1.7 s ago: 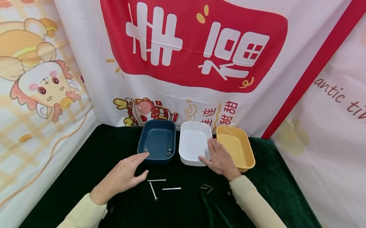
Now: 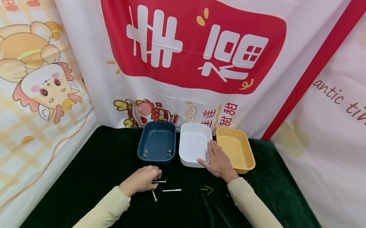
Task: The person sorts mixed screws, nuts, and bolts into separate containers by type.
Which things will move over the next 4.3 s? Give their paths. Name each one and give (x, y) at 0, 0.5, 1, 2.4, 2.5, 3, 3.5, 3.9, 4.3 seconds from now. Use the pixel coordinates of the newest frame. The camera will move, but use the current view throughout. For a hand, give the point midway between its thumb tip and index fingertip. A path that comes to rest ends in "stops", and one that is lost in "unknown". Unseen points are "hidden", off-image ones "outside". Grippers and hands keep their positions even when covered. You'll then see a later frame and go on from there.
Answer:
long silver bolt: (158, 182) (158, 182) (160, 179) (184, 155) (186, 152) (192, 147) (196, 145) (194, 146) (193, 156)
left hand: (155, 183) (156, 183) (157, 181) (180, 157) (182, 155) (187, 149) (191, 147) (193, 146) (188, 148)

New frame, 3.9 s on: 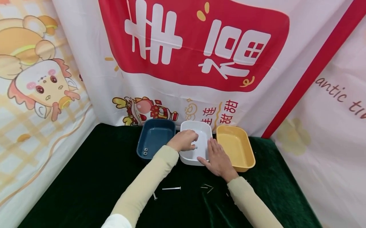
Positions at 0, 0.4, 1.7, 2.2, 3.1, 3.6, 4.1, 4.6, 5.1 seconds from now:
long silver bolt: (193, 146) (193, 156) stops
long silver bolt: (154, 196) (154, 196) (154, 196) (154, 196) (154, 192) (154, 189) (156, 182) (164, 166) (173, 151)
left hand: (193, 144) (188, 146) (155, 181) (150, 190) (150, 191) (150, 188) (151, 181) (158, 167) (168, 153)

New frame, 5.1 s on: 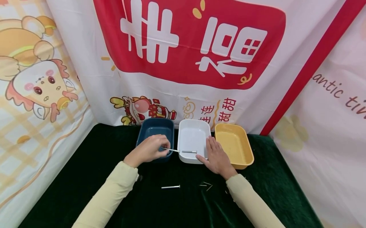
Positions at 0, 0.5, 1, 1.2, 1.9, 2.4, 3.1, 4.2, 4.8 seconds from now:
long silver bolt: (170, 149) (180, 140) (188, 139) (190, 140) (188, 150) stops
left hand: (166, 151) (176, 141) (183, 141) (184, 142) (184, 138) (180, 141) (171, 159) (167, 185) (167, 189)

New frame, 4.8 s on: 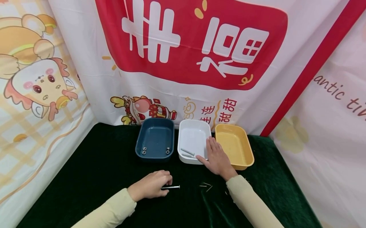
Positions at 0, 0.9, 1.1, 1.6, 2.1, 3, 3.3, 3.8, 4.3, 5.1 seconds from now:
long silver bolt: (171, 187) (171, 187) (172, 187) (172, 184) (174, 174) (183, 150) (185, 144) (189, 141) (192, 140) (191, 140)
left hand: (167, 189) (168, 189) (168, 189) (168, 185) (170, 175) (178, 152) (180, 146) (182, 142) (186, 142) (188, 138)

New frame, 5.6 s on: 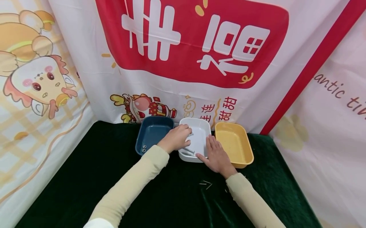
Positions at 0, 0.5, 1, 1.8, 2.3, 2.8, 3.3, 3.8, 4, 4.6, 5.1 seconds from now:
small dark screw: (209, 186) (209, 186) (209, 186) (209, 186) (209, 186) hidden hidden hidden hidden (218, 184) (230, 168)
left hand: (188, 138) (189, 140) (201, 144) (215, 146) (218, 149) (219, 151) stops
right hand: (199, 146) (199, 145) (207, 154) (207, 186) (206, 187) (205, 188) (206, 188) (206, 188) (206, 188) (216, 187) (228, 172)

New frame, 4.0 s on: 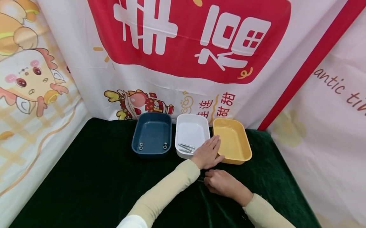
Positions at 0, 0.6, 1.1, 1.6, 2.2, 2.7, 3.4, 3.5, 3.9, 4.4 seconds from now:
small dark screw: hidden (218, 184) (230, 168) (238, 144) (233, 138) (235, 143) stops
right hand: (204, 186) (215, 185) (227, 170) (235, 146) (230, 139) (229, 137) (232, 145) (232, 149) (224, 164) (214, 176)

